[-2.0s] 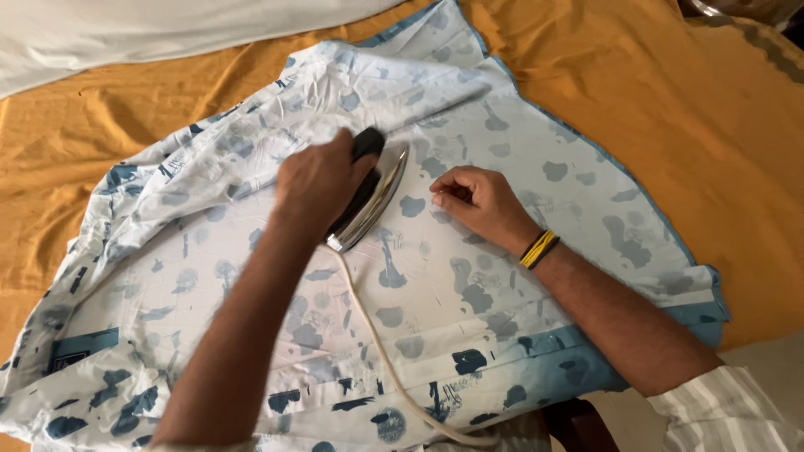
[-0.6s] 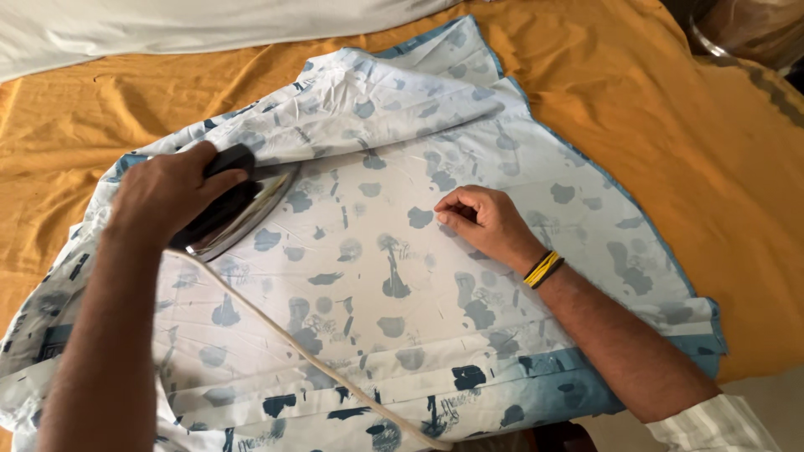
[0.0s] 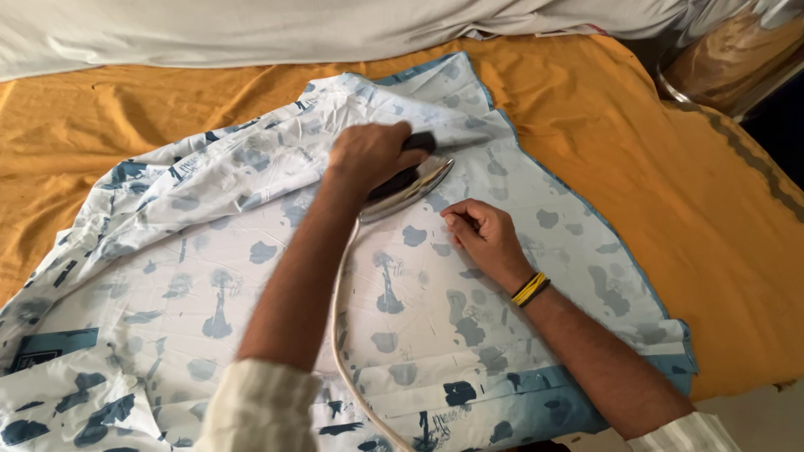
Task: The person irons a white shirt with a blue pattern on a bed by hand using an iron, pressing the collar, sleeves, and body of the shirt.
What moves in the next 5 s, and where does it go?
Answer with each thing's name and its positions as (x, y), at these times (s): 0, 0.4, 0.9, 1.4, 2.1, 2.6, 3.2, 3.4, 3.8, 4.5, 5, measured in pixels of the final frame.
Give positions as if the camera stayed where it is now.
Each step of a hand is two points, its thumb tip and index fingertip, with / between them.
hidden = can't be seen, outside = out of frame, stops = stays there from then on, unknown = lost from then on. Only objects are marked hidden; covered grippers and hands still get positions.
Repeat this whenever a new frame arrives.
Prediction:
clothes iron with black handle: (402, 180) (351, 234) (444, 157) (411, 244) (473, 205) (499, 163) (484, 252) (519, 200) (531, 190) (556, 174) (431, 169)
left hand: (426, 154)/(402, 143) (366, 206)/(342, 193) (469, 135)/(445, 125) (430, 223)/(400, 213) (491, 187)/(463, 178) (526, 135)/(499, 125) (500, 236)/(463, 228) (539, 173)/(507, 167) (559, 167)/(529, 156) (586, 152)/(555, 145) (448, 137)/(423, 131)
right hand: (450, 216)/(444, 217) (448, 215)/(443, 215) (557, 219)/(557, 209) (555, 218)/(556, 210) (553, 214)/(558, 207) (581, 191)/(569, 196) (587, 183)/(571, 187) (606, 174)/(586, 172) (630, 167)/(613, 154) (658, 169)/(628, 157) (642, 168)/(612, 164)

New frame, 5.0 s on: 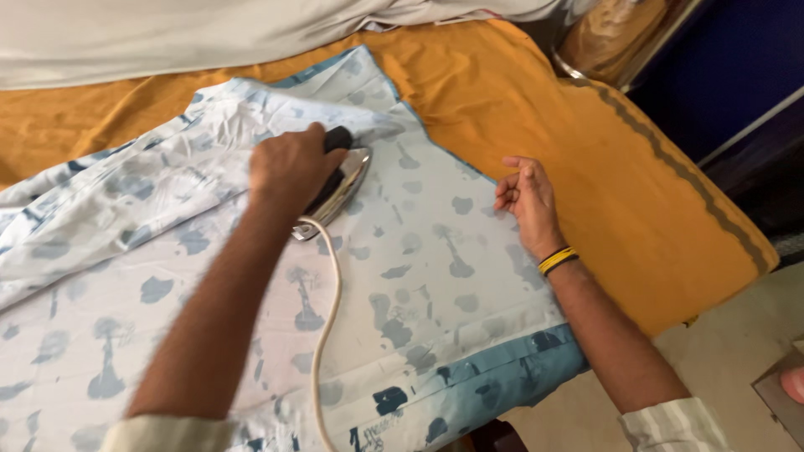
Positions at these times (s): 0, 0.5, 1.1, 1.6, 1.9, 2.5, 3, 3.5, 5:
clothes iron with black handle: (330, 186) (340, 258) (329, 196) (364, 309) (419, 188) (323, 340) (458, 301) (323, 343) (457, 265)
left hand: (343, 152)/(317, 147) (360, 242)/(338, 223) (347, 173)/(320, 158) (381, 303)/(354, 282) (442, 169)/(414, 155) (336, 334)/(308, 314) (484, 297)/(458, 271) (339, 337)/(307, 316) (490, 257)/(464, 233)
right hand: (529, 165)/(506, 162) (517, 170)/(497, 166) (519, 171)/(498, 167) (507, 177)/(491, 174) (517, 173)/(499, 169) (511, 172)/(493, 169) (534, 162)/(510, 157) (534, 156)/(514, 154) (571, 273)/(583, 218)

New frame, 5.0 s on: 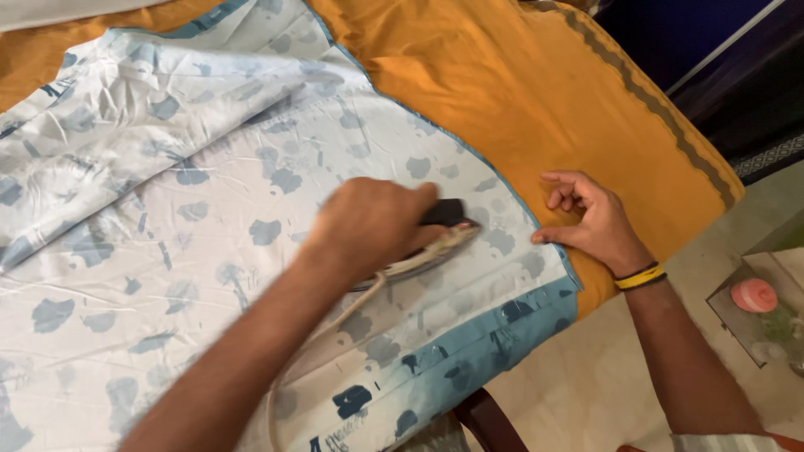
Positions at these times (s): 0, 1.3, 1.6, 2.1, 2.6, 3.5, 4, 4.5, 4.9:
clothes iron with black handle: (415, 245) (436, 231) (372, 131) (345, 300) (460, 245) (203, 208) (444, 265) (138, 364) (393, 304)
left hand: (450, 233)/(420, 208) (478, 214)/(444, 204) (395, 94)/(363, 84) (362, 304)/(334, 282) (489, 241)/(457, 215) (225, 180)/(196, 168) (488, 259)/(456, 242) (146, 350)/(115, 355) (435, 315)/(418, 278)
right hand: (533, 240)/(544, 181) (531, 241)/(544, 173) (533, 241)/(546, 174) (529, 242)/(542, 174) (538, 215)/(562, 165) (525, 248)/(539, 174) (525, 247)/(535, 179) (532, 247)/(540, 182) (529, 250)/(540, 184)

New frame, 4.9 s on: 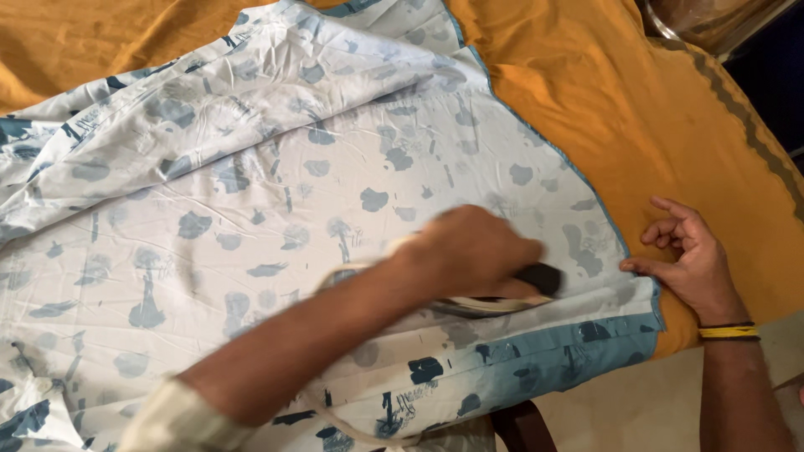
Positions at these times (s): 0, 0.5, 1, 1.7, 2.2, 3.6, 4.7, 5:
clothes iron with black handle: (492, 282) (362, 151) (465, 184) (455, 161) (350, 175) (64, 213) outside outside
left hand: (535, 300)/(520, 264) (390, 121)/(362, 111) (503, 164)/(467, 112) (156, 190)/(133, 182) (108, 195)/(80, 184) (52, 258)/outside outside outside
right hand: (624, 268)/(651, 203) (619, 269)/(646, 209) (562, 218)/(579, 171) (472, 159)/(482, 127) (374, 170)/(374, 135) (70, 205)/(56, 167) outside outside

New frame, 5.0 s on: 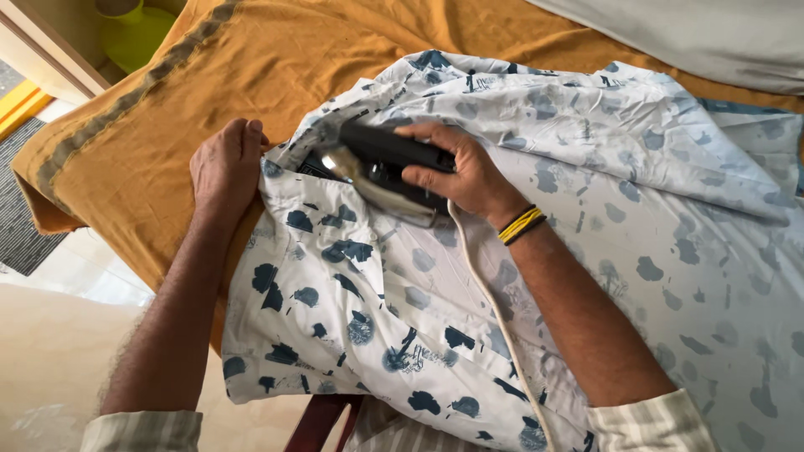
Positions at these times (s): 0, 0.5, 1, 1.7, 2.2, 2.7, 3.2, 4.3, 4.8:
clothes iron with black handle: (387, 172) (446, 242) (448, 264) (378, 229) (645, 361) (523, 245) (594, 332) outside outside
left hand: (256, 124)/(260, 143) (245, 119)/(258, 137) (275, 146)/(288, 146) (289, 168)/(299, 138) (300, 166)/(306, 173) (322, 208)/(309, 186) (338, 208)/(326, 184) (511, 300)/(513, 237) (514, 303)/(524, 247)
right hand: (406, 177)/(400, 137) (478, 252)/(467, 210) (474, 273)/(456, 231) (390, 236)/(375, 193) (700, 387)/(686, 335) (556, 259)/(551, 218) (645, 363)/(633, 313) outside outside

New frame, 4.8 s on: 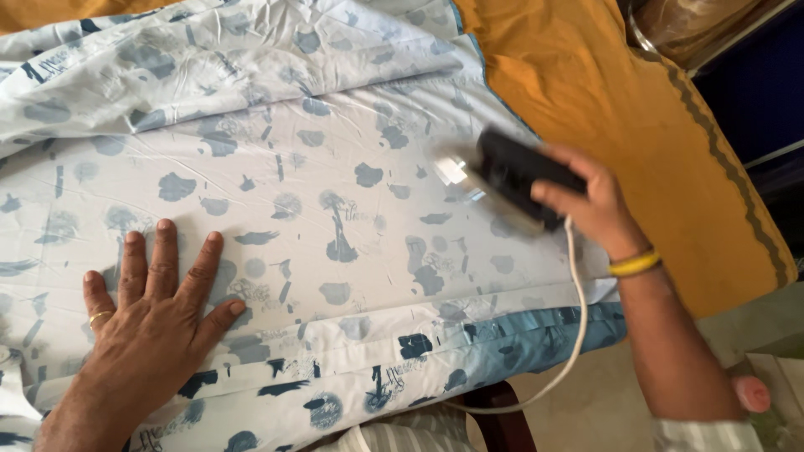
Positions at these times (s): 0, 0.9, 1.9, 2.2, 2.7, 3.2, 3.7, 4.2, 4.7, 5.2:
clothes iron with black handle: (515, 182) (500, 136) (358, 116) (303, 173) (235, 197) (168, 218) (91, 240) (488, 158) (675, 203) (716, 229)
left hand: (239, 303)/(218, 237) (240, 305)/(216, 238) (239, 310)/(211, 244) (239, 310)/(211, 244) (240, 311)/(212, 243) (224, 325)/(180, 259) (91, 297)/(55, 298) (167, 289)/(90, 262) (162, 284)/(86, 256) (159, 283)/(86, 254)
right hand: (541, 194)/(543, 156) (513, 138)/(518, 106) (367, 112)/(365, 78) (332, 170)/(320, 132) (264, 190)/(242, 149) (202, 206)/(174, 168) (123, 232)/(86, 187) (507, 158)/(512, 125) (698, 209)/(710, 191) (733, 235)/(740, 208)

